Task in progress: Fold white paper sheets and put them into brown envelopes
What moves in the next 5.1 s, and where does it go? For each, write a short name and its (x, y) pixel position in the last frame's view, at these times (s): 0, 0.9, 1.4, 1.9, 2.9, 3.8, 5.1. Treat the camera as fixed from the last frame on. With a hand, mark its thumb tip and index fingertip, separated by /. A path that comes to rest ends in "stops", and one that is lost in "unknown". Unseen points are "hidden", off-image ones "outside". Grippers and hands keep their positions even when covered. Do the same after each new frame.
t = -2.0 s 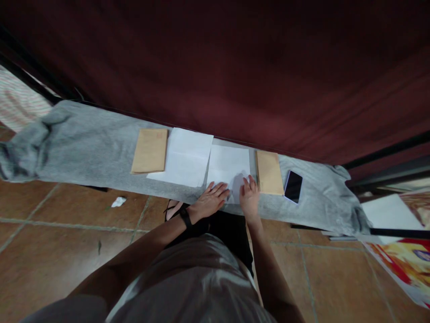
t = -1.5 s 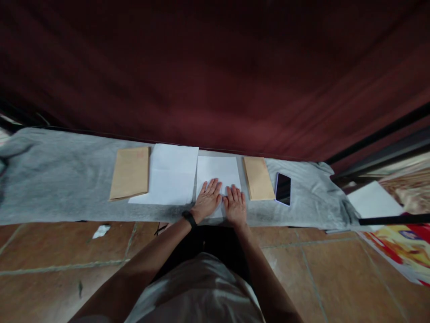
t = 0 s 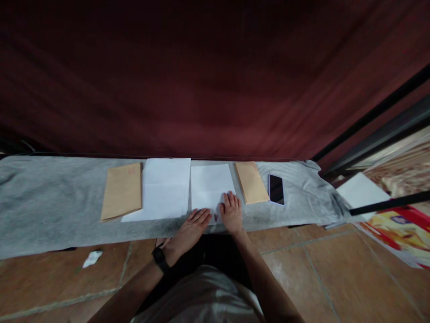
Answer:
left hand: (202, 226)/(212, 218) (214, 193)/(211, 181) (208, 185)/(204, 176) (209, 175)/(206, 167) (207, 212)/(205, 199) (187, 226)/(199, 218) (193, 202)/(192, 208)
right hand: (222, 205)/(225, 194) (213, 194)/(211, 183) (221, 183)/(224, 175) (214, 175)/(217, 168) (213, 207)/(214, 195) (227, 226)/(227, 211) (237, 208)/(235, 211)

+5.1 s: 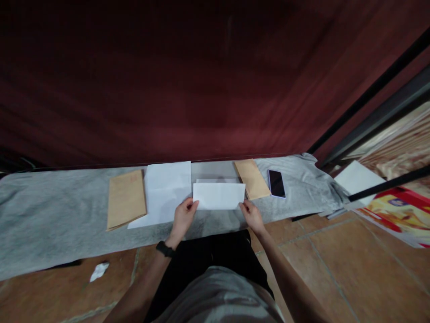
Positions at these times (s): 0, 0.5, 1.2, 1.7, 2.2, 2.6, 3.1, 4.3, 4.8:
left hand: (198, 202)/(197, 209) (197, 199)/(196, 199) (199, 194)/(197, 187) (200, 193)/(200, 189) (217, 195)/(214, 184) (214, 196)/(211, 185) (213, 196)/(211, 185) (210, 195)/(205, 184) (210, 195)/(204, 185)
right hand: (241, 205)/(239, 207) (239, 201)/(241, 194) (236, 196)/(235, 188) (215, 198)/(217, 188) (221, 198)/(221, 187) (227, 194)/(231, 185) (218, 191)/(219, 182) (223, 192)/(226, 182) (214, 197)/(215, 187)

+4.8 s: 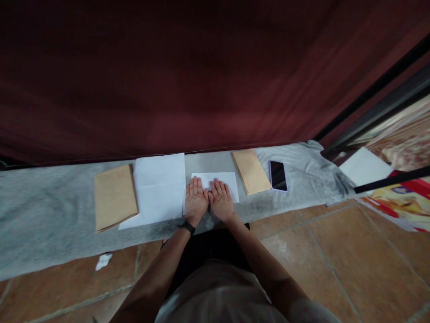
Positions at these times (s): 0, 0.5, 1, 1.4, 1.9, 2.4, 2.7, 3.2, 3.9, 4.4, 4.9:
left hand: (206, 191)/(199, 179) (206, 191)/(199, 179) (207, 192)/(200, 180) (219, 207)/(213, 193) (213, 211)/(204, 197) (211, 211)/(206, 197) (213, 211)/(206, 197) (220, 201)/(218, 188) (210, 195)/(203, 183) (210, 205)/(204, 192) (209, 205)/(205, 192)
right hand: (210, 193)/(212, 182) (221, 198)/(225, 186) (226, 201)/(230, 188) (226, 201)/(230, 188) (223, 201)/(226, 188) (214, 209)/(216, 196) (223, 209)/(225, 196) (224, 209)/(227, 196) (224, 210)/(228, 195) (225, 208)/(228, 195) (211, 211)/(213, 199)

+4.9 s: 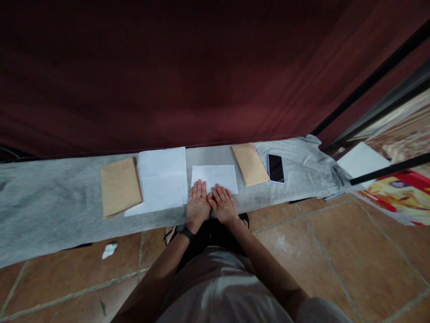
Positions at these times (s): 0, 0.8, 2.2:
left hand: (208, 196)/(204, 183) (215, 197)/(211, 184) (213, 185)/(212, 174)
right hand: (211, 201)/(212, 190) (226, 201)/(230, 187) (215, 185)/(216, 176)

